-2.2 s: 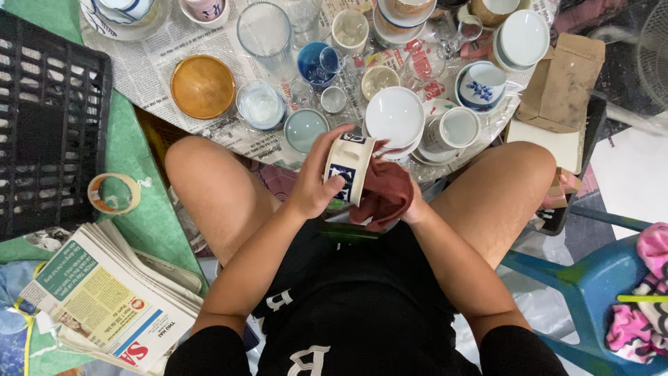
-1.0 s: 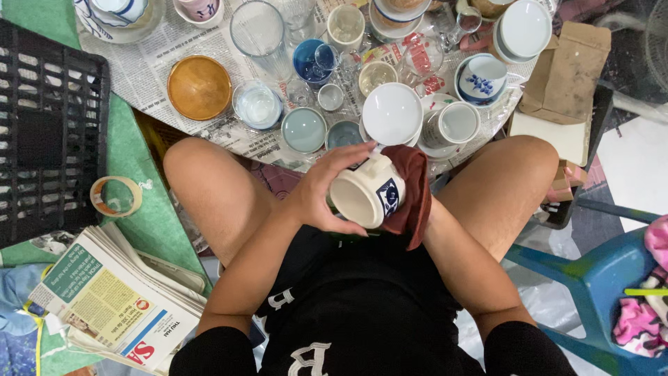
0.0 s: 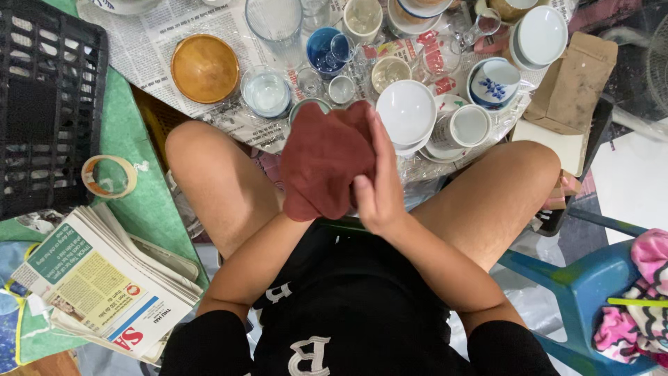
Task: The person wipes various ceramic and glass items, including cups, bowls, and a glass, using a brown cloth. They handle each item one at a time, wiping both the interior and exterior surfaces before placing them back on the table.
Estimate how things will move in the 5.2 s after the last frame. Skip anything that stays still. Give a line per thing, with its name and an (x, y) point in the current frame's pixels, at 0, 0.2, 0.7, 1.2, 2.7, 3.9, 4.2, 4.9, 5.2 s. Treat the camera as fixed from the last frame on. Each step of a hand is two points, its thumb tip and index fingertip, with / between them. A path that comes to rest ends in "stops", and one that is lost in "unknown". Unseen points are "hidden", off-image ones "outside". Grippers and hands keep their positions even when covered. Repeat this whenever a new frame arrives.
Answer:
cream two-handled cup with blue pattern: hidden hidden hidden hidden (341, 155) (343, 161) (345, 159) (384, 163) (376, 170)
reddish-brown cloth: (328, 159) (318, 154) (337, 167) (334, 156) (318, 156) (313, 155) (313, 155) (343, 158) (341, 157)
left hand: (333, 185)/(343, 128) (322, 178)/(339, 132) (356, 182)/(355, 135) (344, 157)/(345, 128) (294, 148)/(329, 114) (311, 143)/(336, 113) (296, 139)/(326, 114) (327, 144)/(335, 129) (311, 150)/(341, 143)
right hand: (359, 176)/(378, 121) (326, 201)/(359, 156) (372, 190)/(387, 127) (389, 168)/(370, 144) (371, 171)/(377, 151) (352, 197)/(349, 185) (355, 199)/(349, 190) (390, 186)/(393, 181) (376, 197)/(382, 186)

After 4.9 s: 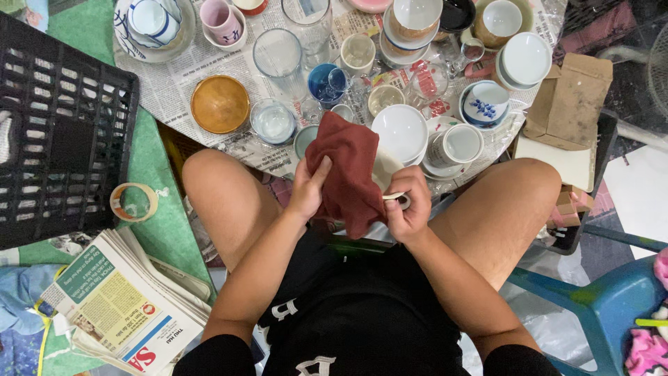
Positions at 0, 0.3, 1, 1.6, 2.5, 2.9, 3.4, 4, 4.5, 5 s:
cream two-handled cup with blue pattern: (382, 175) (375, 182) (351, 170) (349, 178) (356, 177) (362, 171) (365, 170) (355, 181) (370, 185) (381, 181)
reddish-brown cloth: (344, 172) (344, 171) (324, 166) (317, 166) (325, 169) (333, 170) (335, 168) (333, 173) (344, 186) (355, 189)
left hand: (328, 159)/(336, 145) (314, 166)/(343, 158) (303, 179)/(341, 167) (292, 167)/(318, 153) (315, 169)/(347, 150) (330, 176)/(354, 142) (334, 187)/(359, 144) (308, 183)/(350, 174) (329, 211)/(359, 187) (349, 209)/(362, 173)
right hand: (387, 197)/(391, 192) (374, 207)/(380, 197) (355, 200)/(353, 188) (348, 206)/(349, 197) (355, 205)/(357, 197) (357, 202)/(360, 194) (356, 199)/(362, 190) (379, 173)/(387, 161) (380, 167)/(380, 154) (394, 159)/(395, 148)

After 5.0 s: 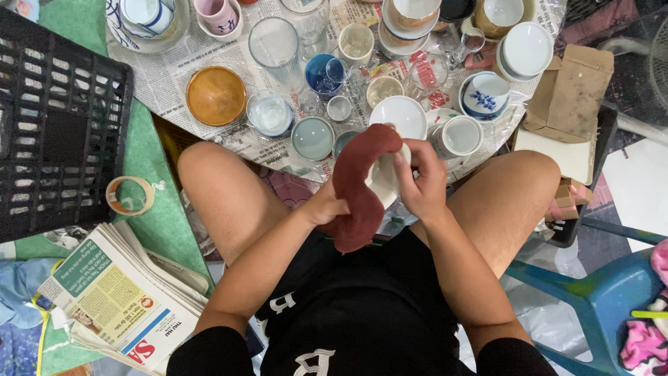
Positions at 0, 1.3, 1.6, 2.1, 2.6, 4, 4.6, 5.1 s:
cream two-handled cup with blue pattern: (383, 178) (344, 163) (347, 167) (344, 187) (371, 161) (387, 182) (381, 195) (361, 183)
reddish-brown cloth: (357, 186) (309, 166) (312, 169) (313, 167) (337, 167) (360, 197) hidden hidden
left hand: (350, 206)/(364, 169) (287, 164)/(317, 142) (297, 160)/(327, 134) (313, 160)/(332, 121) (341, 177)/(351, 128) (369, 230)/(387, 204) unknown
right hand: (397, 155)/(398, 145) (346, 205)/(344, 185) (351, 205)/(346, 195) (348, 219)/(340, 215) (364, 201)/(361, 193) (399, 169)/(383, 143) (388, 177)/(372, 158) (373, 204)/(375, 169)

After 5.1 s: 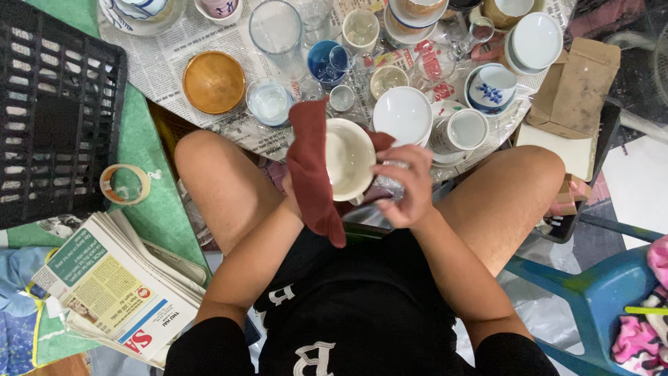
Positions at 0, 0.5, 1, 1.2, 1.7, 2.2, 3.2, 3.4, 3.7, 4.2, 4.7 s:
cream two-handled cup with blue pattern: (362, 178) (344, 167) (342, 174) (355, 168) (364, 151) (361, 144) (346, 174) (344, 173) (324, 160) (320, 169) (343, 203)
reddish-brown cloth: hidden (306, 166) (304, 157) (317, 164) (335, 162) (337, 169) (354, 187) (358, 191) (363, 197) (415, 172) (365, 169)
right hand: (374, 199)/(376, 164) (351, 203)/(342, 194) (352, 206)/(346, 200) (360, 201)/(354, 196) (364, 187)/(364, 181) (358, 190)/(366, 178) (361, 212)/(362, 201) (349, 232)/(389, 192) (335, 204)/(372, 155) (425, 182)/(447, 161) (383, 189)/(370, 160)

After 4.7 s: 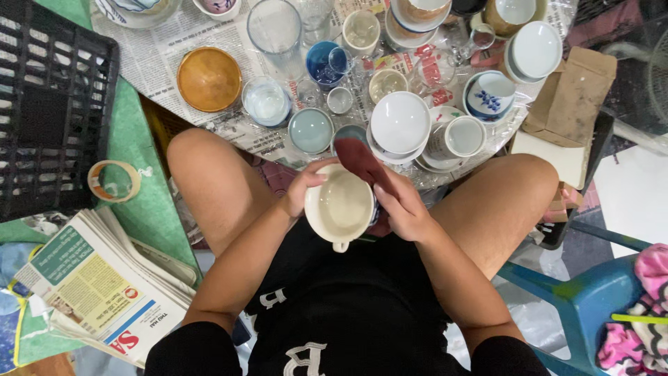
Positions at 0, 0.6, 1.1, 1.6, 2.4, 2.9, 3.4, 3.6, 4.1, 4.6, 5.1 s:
cream two-handled cup with blue pattern: (339, 203) (322, 177) (341, 190) (321, 163) (282, 127) (143, 100) (113, 80) (128, 79) (143, 67) stops
reddish-brown cloth: (362, 169) (361, 169) (375, 167) (363, 167) (361, 186) (359, 191) (322, 197) (318, 198) (316, 199) (320, 194) (323, 193)
amber-brown bowl: (210, 79) (210, 79) (210, 79) (210, 79) (210, 79) (210, 79) (210, 79) (210, 79) (210, 79) (210, 79) (185, 78)
left hand: (320, 178)/(348, 167) (297, 158)/(341, 138) (315, 170)/(347, 148) (291, 149)/(322, 130) (245, 136)/(264, 113) (120, 119)/(139, 103) (109, 98)/(112, 96) (123, 91)/(124, 91) (131, 73)/(141, 79) (176, 90)/(175, 114) (155, 95)/(165, 111)
right hand: (380, 190)/(368, 160) (359, 202)/(359, 154) (387, 193)/(373, 150) (360, 205)/(359, 156) (405, 164)/(373, 153) (384, 164)/(359, 151) (353, 183)/(332, 176) (345, 186)/(326, 180) (343, 187)/(323, 181) (349, 181)/(330, 174) (353, 177)/(332, 175)

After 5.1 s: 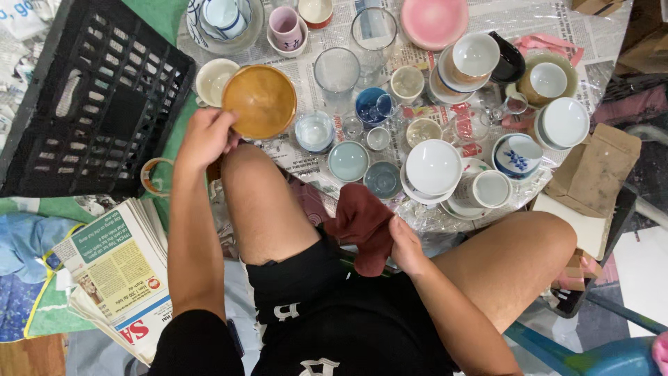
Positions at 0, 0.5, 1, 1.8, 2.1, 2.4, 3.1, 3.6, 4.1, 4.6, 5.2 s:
reddish-brown cloth: (363, 227) (392, 263) (386, 245) (420, 225) (468, 198) (362, 183) (383, 199) (388, 195) (389, 197) (381, 203) (406, 187)
amber-brown bowl: (259, 101) (407, 215) (349, 184) (339, 200) (360, 205) (341, 213) (345, 232) (370, 221) (369, 224) (357, 222) (369, 216)
left hand: (235, 113)/(239, 128) (381, 249)/(376, 224) (321, 200)/(380, 159) (261, 197)/(377, 167) (267, 204)/(377, 173) (300, 198)/(386, 164) (341, 215)/(395, 174) (349, 192)/(393, 178) (360, 217)/(391, 191) (351, 212)/(387, 182) (365, 218)/(395, 186)
right hand: (396, 217)/(373, 211) (426, 210)/(405, 199) (418, 222)/(388, 195) (464, 198)/(450, 180) (510, 214)/(491, 162) (348, 235)/(337, 220) (360, 243)/(355, 227) (384, 227)/(373, 199) (386, 234)/(385, 216) (357, 224)/(378, 192) (379, 222)/(382, 207)

